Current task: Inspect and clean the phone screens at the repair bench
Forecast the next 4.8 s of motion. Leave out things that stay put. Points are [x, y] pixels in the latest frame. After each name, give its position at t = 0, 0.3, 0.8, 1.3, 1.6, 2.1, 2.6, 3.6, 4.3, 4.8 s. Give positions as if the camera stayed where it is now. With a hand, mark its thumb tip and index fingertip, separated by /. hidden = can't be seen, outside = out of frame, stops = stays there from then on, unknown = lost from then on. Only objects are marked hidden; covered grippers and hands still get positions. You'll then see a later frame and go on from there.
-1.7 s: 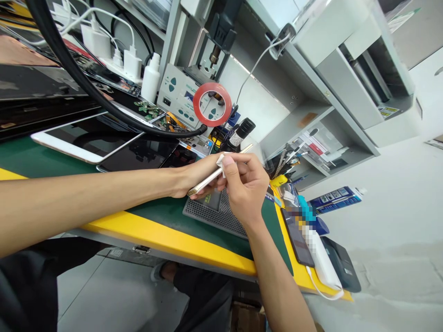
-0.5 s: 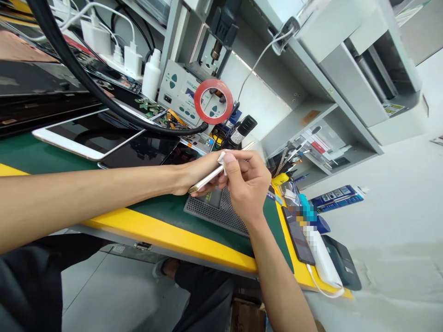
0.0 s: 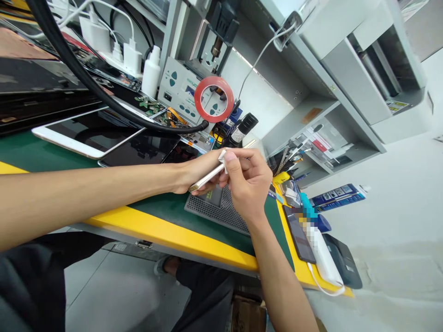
white smartphone: [219, 168] [219, 168] [219, 168] [219, 168] [219, 168] [219, 168] [219, 169] [223, 168] [223, 165] [227, 157]
small white cleaning wipe: [223, 157] [223, 157] [223, 157] [222, 157] [222, 157] [222, 157] [222, 157] [233, 151] [253, 148] [248, 148]
left hand: [237, 161]/[221, 181] [235, 159]/[222, 182] [237, 159]/[222, 182] [239, 161]/[223, 182] [239, 160]/[223, 181] [235, 163]/[221, 182] [234, 160]/[223, 181] [240, 152]/[227, 177] [234, 152]/[230, 161] [234, 138]/[241, 154]
right hand: [228, 155]/[227, 155] [228, 155]/[226, 155] [228, 155]/[226, 156] [229, 155]/[226, 155] [229, 155]/[226, 156] [229, 154]/[226, 155] [228, 154]/[226, 156] [240, 148]/[237, 152] [257, 146]/[249, 151] [252, 147]/[244, 149]

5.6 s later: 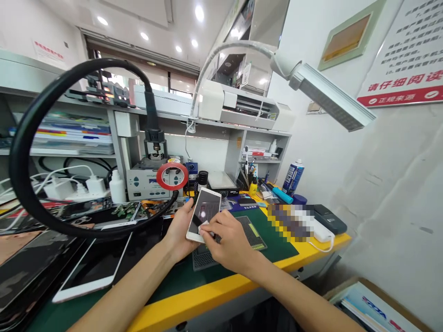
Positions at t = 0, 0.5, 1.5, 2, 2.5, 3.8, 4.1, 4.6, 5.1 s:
white smartphone: [204, 215] [207, 226] [210, 224] [204, 218] [202, 210] [175, 208] [178, 206] [182, 210] [200, 216]
small white cleaning wipe: [203, 228] [209, 192] [223, 190] [219, 199] [226, 239] [224, 230] stops
black flashlight with lanyard: [202, 180] [202, 180] [202, 180] [202, 180] [202, 180] [200, 188] [202, 186] [230, 178] [247, 178]
left hand: [198, 200]/[215, 202] [205, 198]/[221, 210] [208, 202]/[224, 218] [203, 199]/[218, 207] [198, 195]/[210, 203] [173, 190]/[182, 195] [173, 190]/[186, 193] [178, 190]/[195, 197] [191, 197]/[210, 203]
right hand: [204, 231]/[200, 231] [210, 191]/[208, 193] [222, 188]/[220, 192] [219, 200]/[217, 201] [222, 238]/[217, 239] [200, 195]/[206, 191] [197, 195]/[200, 196] [221, 178]/[224, 182] [234, 171]/[229, 179]

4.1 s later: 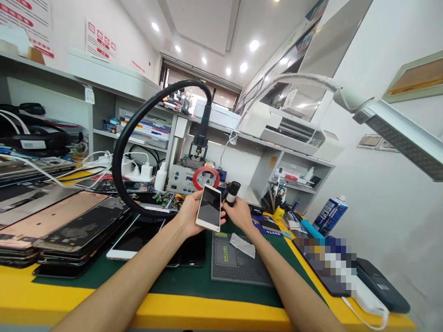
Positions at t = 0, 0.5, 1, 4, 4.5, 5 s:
white smartphone: [210, 207] [213, 213] [227, 224] hidden hidden hidden
black flashlight with lanyard: [231, 196] [262, 195] [289, 200] [246, 245] [248, 248] [261, 225]
left hand: [209, 192]/[219, 198] [213, 193]/[225, 204] [223, 203]/[238, 214] unknown
right hand: [225, 203]/[227, 205] [253, 192]/[254, 198] [273, 189]/[265, 197] [223, 240]/[222, 235] [224, 245]/[223, 240] [238, 216]/[240, 219]

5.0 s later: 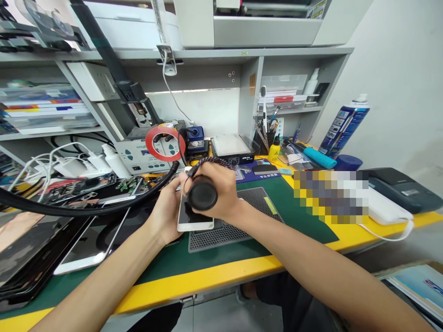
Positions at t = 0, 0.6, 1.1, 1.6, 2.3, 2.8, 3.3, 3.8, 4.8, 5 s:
black flashlight with lanyard: [201, 193] [221, 161] [218, 163] [208, 171] [210, 167] [211, 167] [208, 169] [204, 171] [200, 176] [200, 177]
right hand: [187, 184]/[195, 184] [201, 147]/[206, 164] [190, 155]/[198, 170] [177, 169]/[193, 182] [183, 166]/[193, 176] [184, 166]/[193, 177] [182, 170]/[194, 180] [178, 174]/[190, 183] [172, 184]/[185, 190] [172, 184]/[185, 191]

